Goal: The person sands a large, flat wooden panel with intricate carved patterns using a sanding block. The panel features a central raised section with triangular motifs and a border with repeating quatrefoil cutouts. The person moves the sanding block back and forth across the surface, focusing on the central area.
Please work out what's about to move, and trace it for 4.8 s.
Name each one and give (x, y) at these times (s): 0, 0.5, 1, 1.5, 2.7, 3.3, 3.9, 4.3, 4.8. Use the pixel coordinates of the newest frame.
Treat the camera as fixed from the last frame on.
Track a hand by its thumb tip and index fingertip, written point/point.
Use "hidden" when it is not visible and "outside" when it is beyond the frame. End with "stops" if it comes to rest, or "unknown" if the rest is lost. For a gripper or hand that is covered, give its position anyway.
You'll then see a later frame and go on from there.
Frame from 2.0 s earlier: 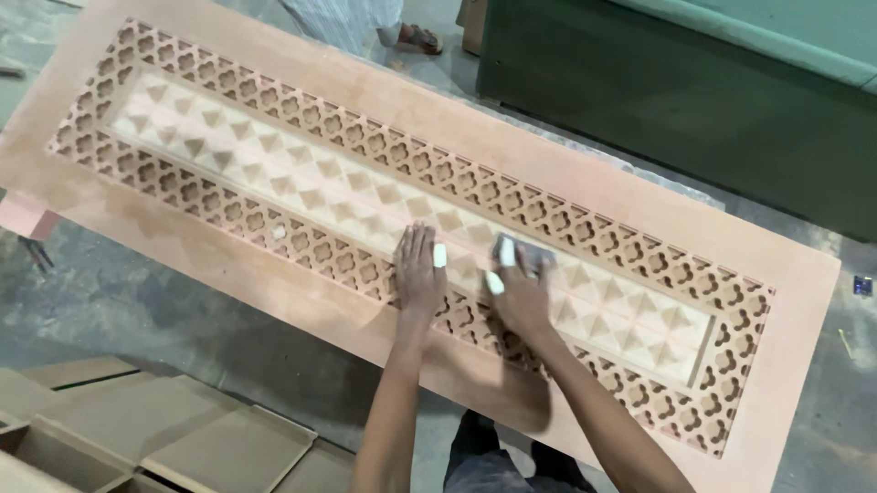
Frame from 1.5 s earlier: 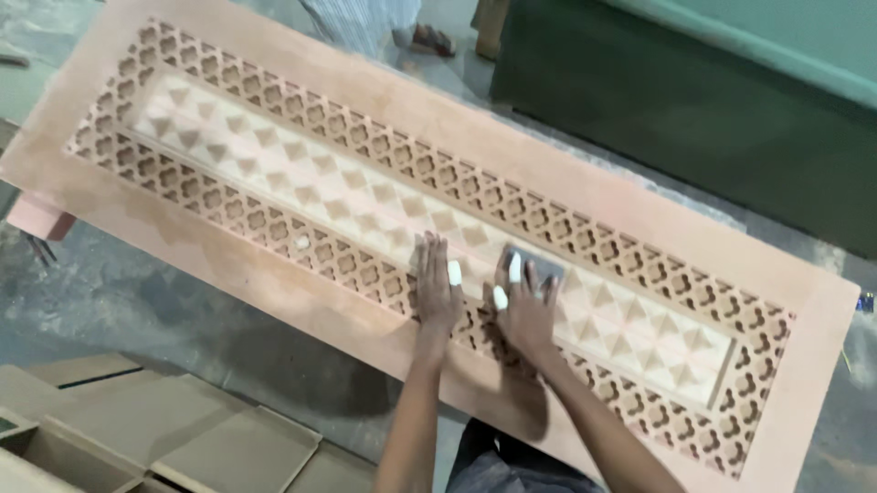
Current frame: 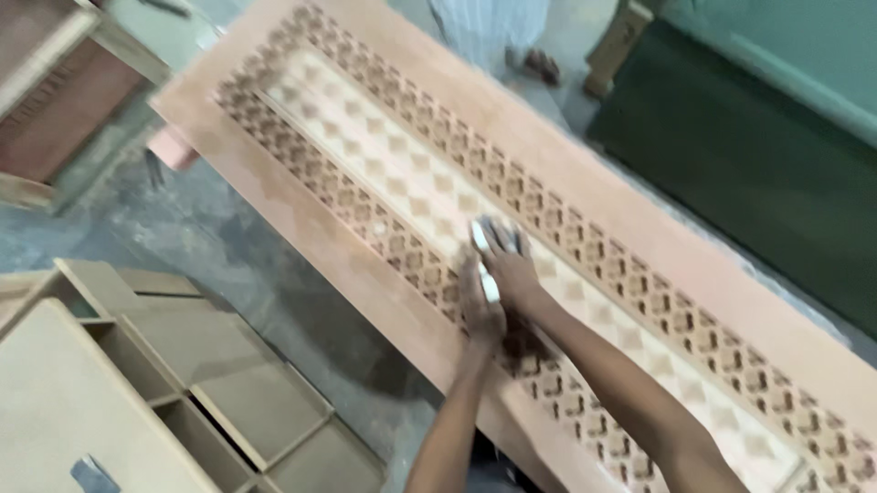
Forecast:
gray sanding pad: (502, 237) (470, 222) (472, 235) (492, 230) (407, 168) (400, 147) (528, 265) (484, 232) (521, 268)
left hand: (489, 283)/(476, 258) (476, 280)/(461, 257) (513, 231)/(553, 237) (422, 250)/(388, 232) (425, 247)/(377, 226) (428, 253)/(389, 230) (424, 250)/(381, 231) (433, 261)/(400, 231) (452, 277)/(429, 238)
right hand: (495, 278)/(479, 240) (455, 256)/(451, 220) (476, 279)/(474, 252) (470, 268)/(473, 242) (372, 191)/(370, 154) (381, 190)/(386, 156) (493, 291)/(497, 251) (457, 267)/(461, 233) (495, 308)/(498, 276)

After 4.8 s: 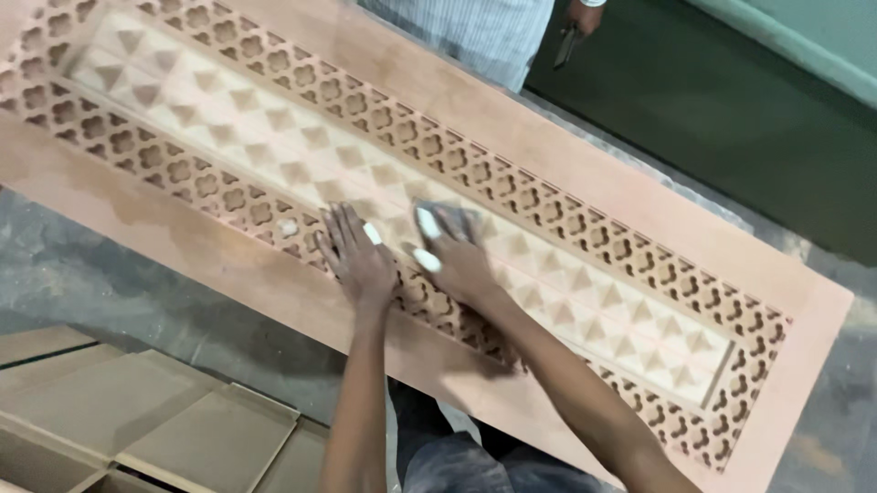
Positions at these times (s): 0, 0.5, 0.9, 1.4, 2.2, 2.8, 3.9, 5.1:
gray sanding pad: (449, 222) (440, 233) (394, 199) (393, 210) (377, 201) (430, 225) (566, 301) (643, 324)
left hand: (379, 246)/(344, 209) (372, 251)/(336, 218) (366, 245)/(334, 218) (363, 244)/(334, 219) (356, 243)/(322, 218) (380, 253)/(363, 211) (391, 253)/(383, 217) (544, 306)/(555, 273)
right hand: (430, 269)/(428, 235) (413, 267)/(419, 246) (376, 248)/(377, 216) (356, 230)/(344, 190) (359, 236)/(363, 198) (404, 262)/(409, 237) (523, 318)/(534, 316) (585, 310)/(600, 310)

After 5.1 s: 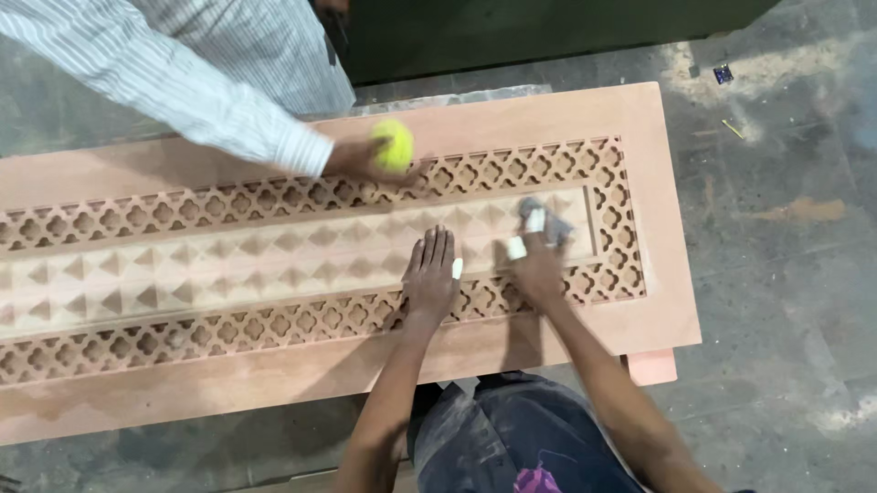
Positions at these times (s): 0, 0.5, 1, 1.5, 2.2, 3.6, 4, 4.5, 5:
gray sanding pad: (545, 222) (511, 220) (499, 232) (552, 216) (440, 256) (538, 245) (556, 232) (558, 229) (560, 237)
left hand: (456, 264)/(447, 230) (457, 265)/(451, 233) (462, 265)/(457, 234) (458, 265)/(448, 234) (437, 265)/(430, 236) (520, 237)/(536, 238) (510, 223)/(508, 195) (509, 227)/(514, 195) (505, 232)/(518, 195)
right hand: (490, 243)/(508, 231) (495, 255)/(509, 227) (496, 268)/(503, 248) (520, 260)/(530, 243) (475, 298)/(489, 268) (559, 256)/(554, 231) (542, 229)/(553, 201) (535, 225)/(551, 195) (536, 218)/(559, 194)

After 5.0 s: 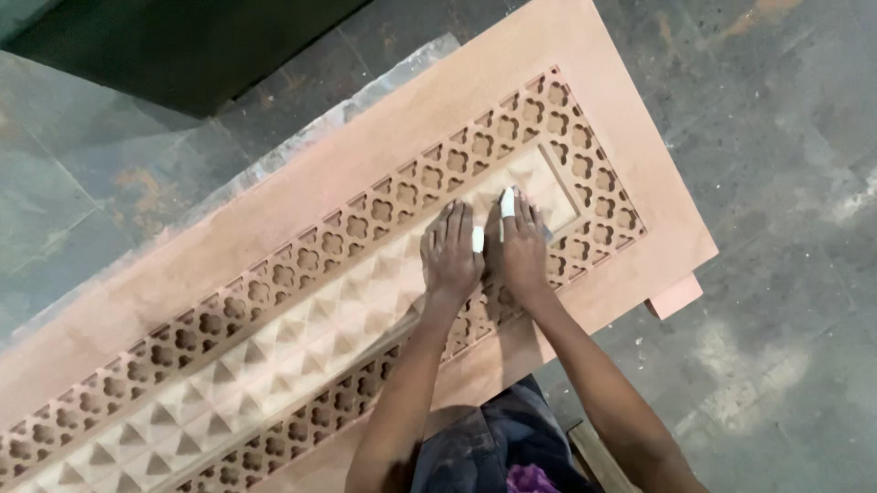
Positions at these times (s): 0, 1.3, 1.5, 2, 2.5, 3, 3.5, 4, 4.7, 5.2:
gray sanding pad: (526, 223) (539, 221) (532, 212) (540, 252) (539, 231) (527, 183) (547, 174) (541, 181) (536, 167) (536, 166)
left hand: (468, 244)/(463, 201) (481, 227)/(469, 195) (480, 222)/(468, 195) (484, 230)/(470, 189) (478, 228)/(466, 189) (472, 225)/(464, 190) (480, 235)/(464, 192) (482, 231)/(466, 194) (487, 231)/(473, 190) (557, 211)/(537, 164)
right hand: (494, 214)/(506, 180) (523, 238)/(525, 207) (517, 238)/(525, 212) (526, 269)/(530, 253) (504, 224)/(510, 205) (524, 189)/(521, 178) (509, 205)/(520, 187) (504, 220)/(518, 181) (528, 227)/(524, 199) (600, 176)/(597, 139)

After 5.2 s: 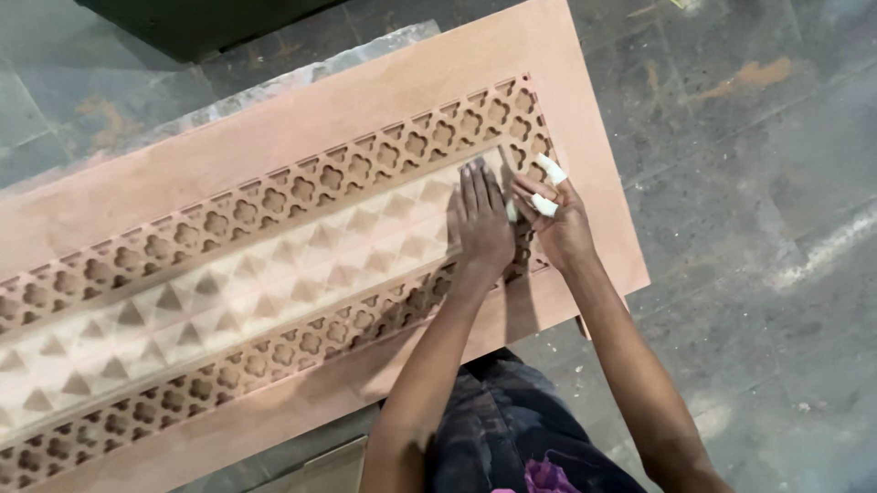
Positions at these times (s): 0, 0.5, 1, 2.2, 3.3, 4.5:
gray sanding pad: (480, 178) (472, 181) (446, 214) (397, 210) (417, 232) (402, 203)
left hand: (493, 226)/(481, 176) (492, 185)/(469, 165) (434, 232)/(433, 208) (387, 268)/(353, 244) stops
right hand: (535, 200)/(539, 164) (545, 183)/(542, 158) (455, 215)/(442, 200) (429, 229)/(411, 224) (449, 236)/(407, 240) (462, 254)/(415, 238)

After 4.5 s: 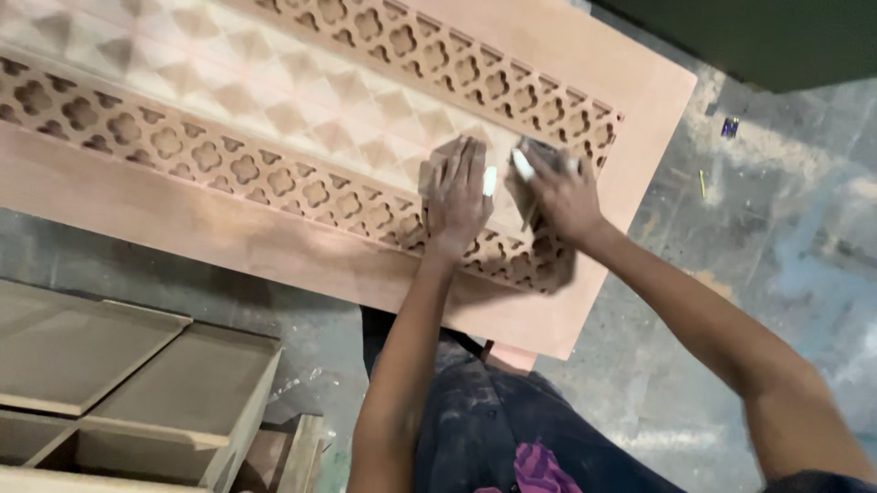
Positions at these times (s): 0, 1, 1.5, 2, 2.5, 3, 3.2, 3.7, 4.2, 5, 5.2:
gray sanding pad: (540, 160) (554, 189) (547, 159) (548, 181) (547, 197) (545, 187) (557, 161) (555, 160) (539, 203) (544, 197) (544, 175)
left hand: (487, 190)/(481, 147) (491, 186)/(482, 146) (485, 175)/(481, 145) (493, 177)/(501, 142) (503, 189)/(518, 148) (508, 186)/(518, 152) (501, 193)/(521, 152) (499, 196)/(514, 154) (498, 186)/(511, 145) (494, 186)/(508, 144) (504, 178)/(515, 139)
right hand: (539, 237)/(519, 193) (533, 199)/(529, 161) (536, 192)/(540, 165) (527, 189)/(542, 161) (532, 192)/(557, 161) (528, 182)/(548, 166) (529, 189)/(548, 167) (521, 183)/(547, 168) (519, 195)/(549, 165) (520, 193)/(537, 176) (517, 192)/(527, 179)

